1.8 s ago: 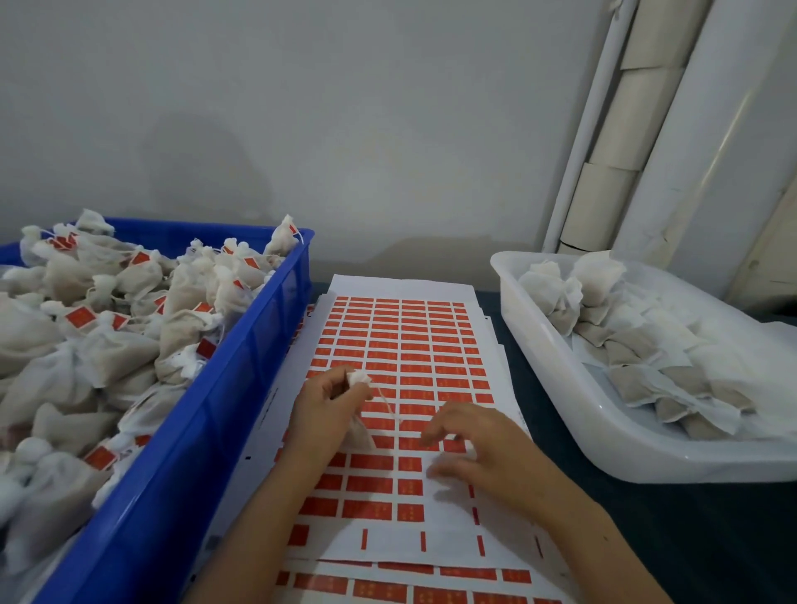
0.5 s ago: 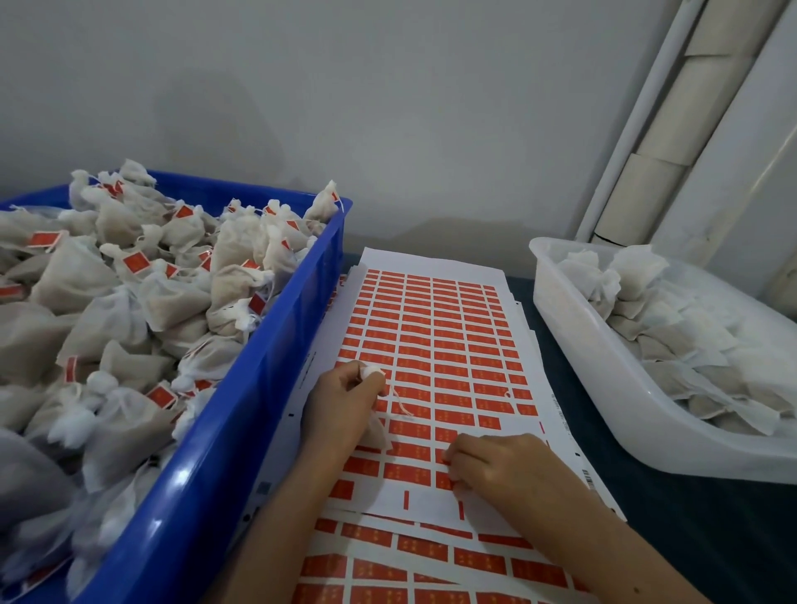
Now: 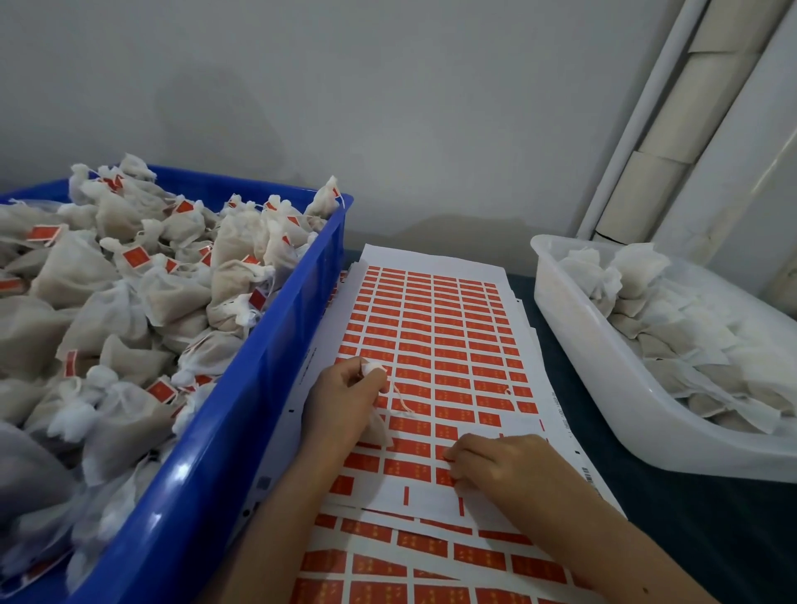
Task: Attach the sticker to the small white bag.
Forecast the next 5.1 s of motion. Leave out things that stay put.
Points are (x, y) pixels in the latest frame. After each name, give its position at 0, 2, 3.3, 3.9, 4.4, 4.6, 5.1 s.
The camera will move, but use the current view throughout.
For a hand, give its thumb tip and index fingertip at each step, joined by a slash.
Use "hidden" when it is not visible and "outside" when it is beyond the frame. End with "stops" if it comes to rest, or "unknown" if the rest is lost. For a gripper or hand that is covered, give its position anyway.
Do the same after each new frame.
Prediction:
small white drawstring bag: (375, 415) (302, 437) (311, 469) (307, 468) (314, 454) (333, 436) (425, 403)
red sticker label: hidden hidden hidden (351, 448) (392, 443) (407, 418) (473, 331)
left hand: (373, 368)/(379, 378) (349, 427)/(308, 415) (336, 437)/(325, 418) (340, 427)/(324, 414) (339, 437)/(306, 408) (363, 425)/(336, 399) (424, 333)/(432, 353)
right hand: (446, 506)/(424, 459) (444, 460)/(458, 466) unknown

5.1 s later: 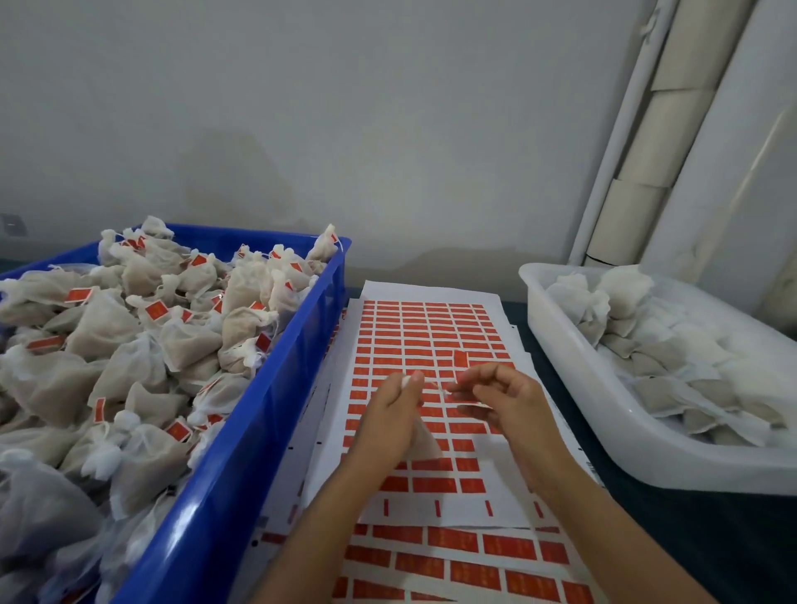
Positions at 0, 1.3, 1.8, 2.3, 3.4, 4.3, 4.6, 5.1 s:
small white drawstring bag: (420, 432) (427, 427) (429, 429) (430, 421) (429, 424) (425, 445) (428, 446) (435, 448)
red sticker label: (461, 361) (450, 392) (451, 393) (455, 395) (452, 401) (451, 393) (453, 405) (463, 402)
left hand: (415, 365)/(424, 384) (448, 397)/(448, 402) (453, 400)/(456, 406) (455, 406)/(459, 402) (453, 396)/(456, 411) (444, 395)/(446, 400) (442, 395)/(445, 404) (459, 402)/(460, 405)
right hand: (472, 377)/(459, 378) (460, 392)/(472, 380) (460, 396)/(470, 383) (461, 393)/(473, 386) (454, 402)/(458, 402) (474, 396)/(465, 382) (464, 403)/(458, 382) (474, 392)/(467, 394)

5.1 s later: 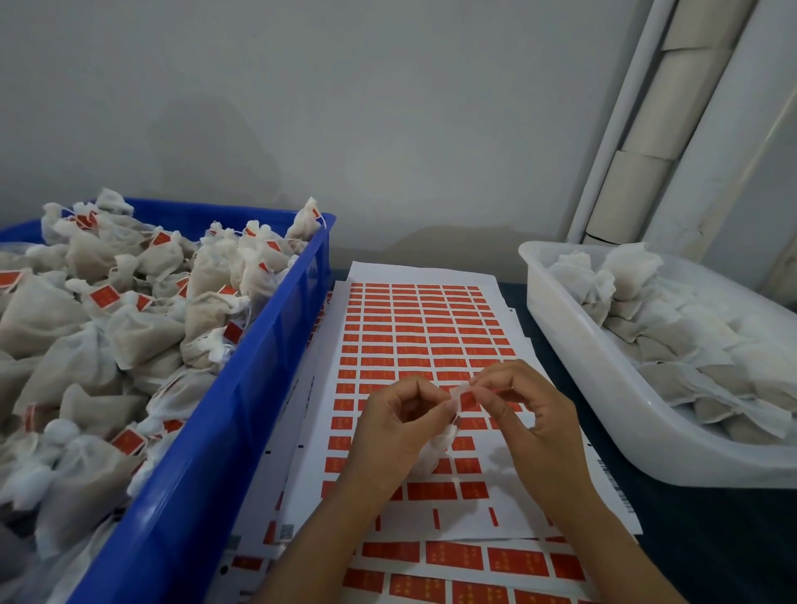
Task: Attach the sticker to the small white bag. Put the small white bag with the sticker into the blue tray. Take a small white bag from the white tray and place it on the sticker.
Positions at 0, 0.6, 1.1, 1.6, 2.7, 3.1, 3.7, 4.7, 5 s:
small white drawstring bag: (432, 451) (436, 450) (440, 448) (434, 456) (418, 426) (355, 342) (278, 240) (283, 249) (283, 249)
red sticker label: (464, 399) (464, 401) (459, 403) (455, 402) (481, 399) hidden hidden hidden hidden
left hand: (459, 398)/(461, 402) (462, 402)/(466, 405) (470, 412)/(471, 414) (458, 409)/(464, 419) (435, 432)/(425, 417) unknown
right hand: (477, 387)/(468, 388) (466, 394)/(467, 389) (462, 402)/(465, 394) (461, 392)/(459, 400) (486, 382)/(462, 407) (459, 391)/(453, 440) (455, 386)/(447, 419) (478, 360)/(473, 369) (558, 264)/(549, 269)

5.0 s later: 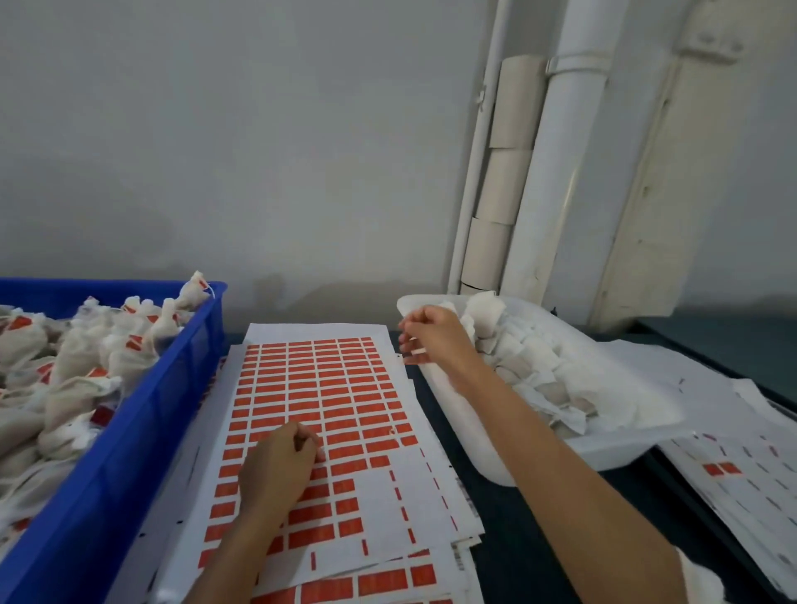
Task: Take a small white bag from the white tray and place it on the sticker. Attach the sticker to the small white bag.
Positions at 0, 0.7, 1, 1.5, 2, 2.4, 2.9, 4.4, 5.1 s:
small white drawstring bag: (452, 315) (441, 323) (438, 321) (386, 319) (314, 464) (308, 483) (305, 490) (310, 482) (305, 467)
left hand: (313, 433)/(316, 441) (311, 418)/(310, 426) (309, 418)/(308, 424) (307, 417)/(309, 424) (338, 438)/(322, 420) (334, 432)/(331, 433) (331, 439)/(320, 439) (328, 448)/(320, 447) (313, 433)/(314, 426)
right hand: (408, 321)/(401, 326) (455, 330)/(444, 324) (458, 323)/(446, 320) (405, 295)/(395, 288) (325, 427)/(323, 408) (334, 433)/(330, 434) (329, 443)/(330, 441) (360, 433)/(366, 437) (318, 491)/(316, 482)

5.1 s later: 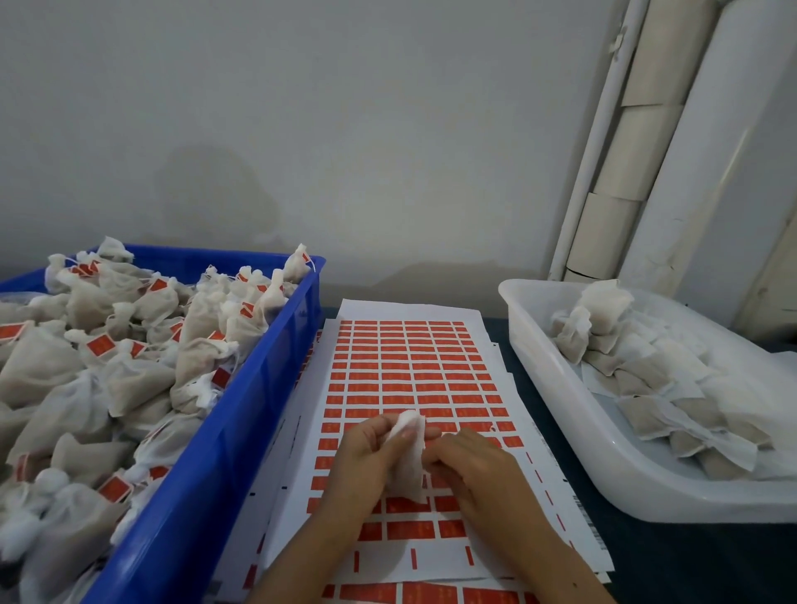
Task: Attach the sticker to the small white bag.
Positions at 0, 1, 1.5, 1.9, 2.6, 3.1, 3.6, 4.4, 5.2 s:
small white drawstring bag: (406, 457) (422, 472) (428, 480) (412, 470) (403, 452) (409, 450) (414, 465) (420, 473) (425, 475)
left hand: (415, 421)/(416, 414) (426, 442)/(431, 429) (451, 454)/(441, 441) (444, 440)/(441, 441) (404, 413)/(426, 412) (419, 427)/(426, 418) (417, 431)/(430, 424) (429, 433)/(419, 413) (440, 444)/(424, 421)
right hand: (419, 485)/(417, 475) (421, 490)/(415, 427) (464, 427)/(463, 420) (454, 436)/(461, 432) (439, 448)/(445, 451) (424, 451)/(419, 458) (418, 462)/(423, 448) (421, 450)/(427, 451) (452, 433)/(434, 438)

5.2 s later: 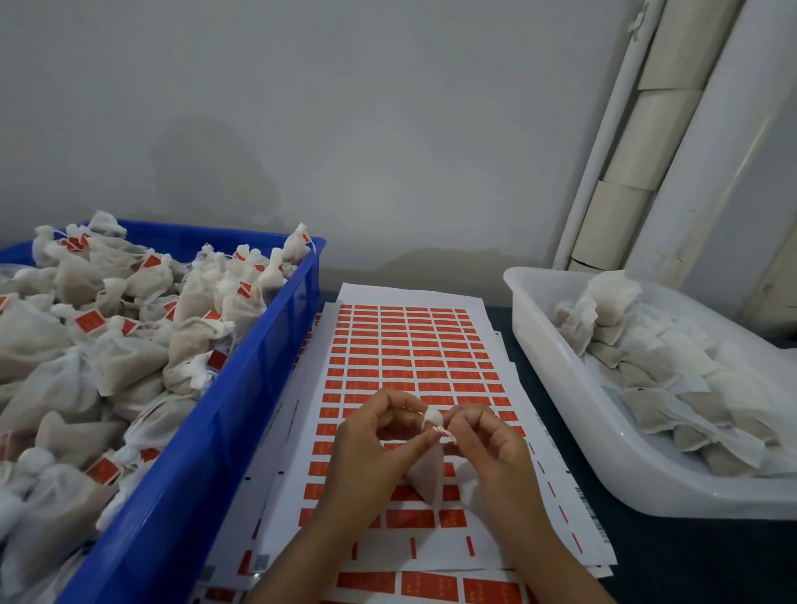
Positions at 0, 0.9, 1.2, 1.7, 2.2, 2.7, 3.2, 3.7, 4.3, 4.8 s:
small white drawstring bag: (427, 463) (431, 469) (423, 470) (428, 478) (427, 466) (435, 459) (422, 459) (428, 469) (413, 455) (401, 466)
left hand: (443, 432)/(427, 409) (430, 426)/(427, 419) (430, 424)/(423, 413) (431, 433)/(432, 435) (427, 426)/(432, 425) (455, 450)/(447, 431) (434, 419)/(436, 438) (449, 428)/(441, 448) (420, 413)/(425, 448) (400, 407)/(416, 425)
right hand: (456, 422)/(437, 426) (434, 431)/(428, 425) (430, 425)/(421, 435) (434, 436)/(432, 437) (453, 415)/(444, 420) (476, 408)/(470, 411) (488, 407)/(494, 415) (501, 400)/(504, 408) (526, 384)/(511, 396) (509, 414)/(513, 403)

